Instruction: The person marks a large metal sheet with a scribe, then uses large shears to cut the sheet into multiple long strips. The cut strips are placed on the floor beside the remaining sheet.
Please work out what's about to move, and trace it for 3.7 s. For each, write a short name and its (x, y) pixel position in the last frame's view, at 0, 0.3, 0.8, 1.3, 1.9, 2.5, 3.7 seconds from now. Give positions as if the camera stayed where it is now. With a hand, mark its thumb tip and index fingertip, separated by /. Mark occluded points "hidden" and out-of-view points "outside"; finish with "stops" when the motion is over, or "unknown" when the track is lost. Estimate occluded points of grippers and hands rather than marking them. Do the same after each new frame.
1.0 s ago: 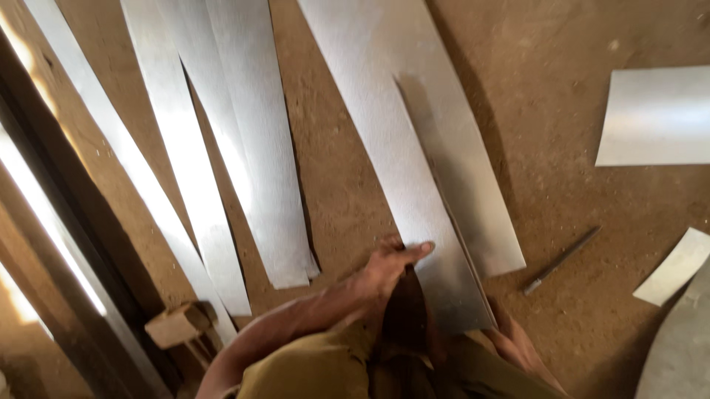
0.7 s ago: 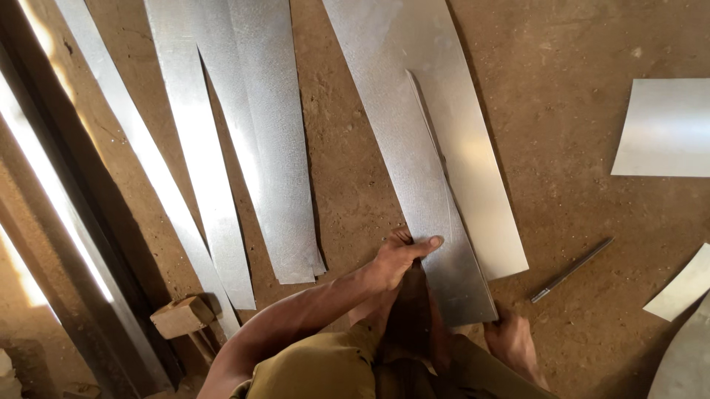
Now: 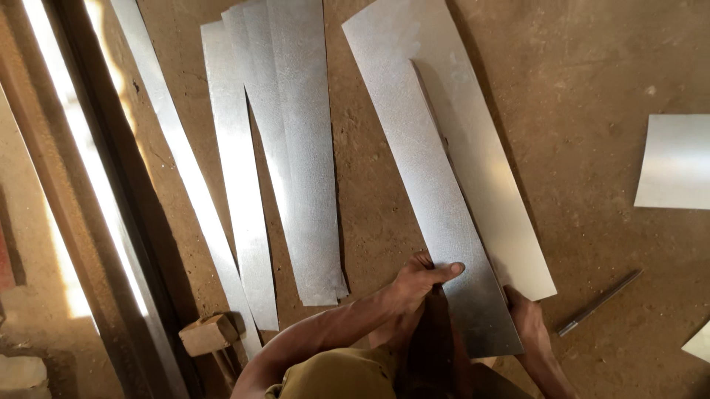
cut metal strip: (428, 183) (431, 197) (434, 194) (386, 161) (311, 141) stops
long metal sheet: (485, 155) (485, 155) (485, 155) (485, 155) (478, 159) (484, 225) (469, 107)
large metal shears: (450, 161) (438, 125) (432, 113) (443, 166) (446, 219) (446, 219) (465, 227)
left hand: (458, 267)/(437, 276) (461, 284)/(463, 287) (468, 282)/(469, 285) (407, 245)/(406, 250) (322, 230)/(301, 214) (438, 148)/(455, 98) (456, 183)/(442, 186)
right hand: (496, 299)/(498, 289) (484, 263)/(497, 236) (480, 243)/(474, 243) (475, 252)/(486, 251) (497, 261)/(536, 228) (540, 261)/(544, 262) (498, 328)/(522, 319)

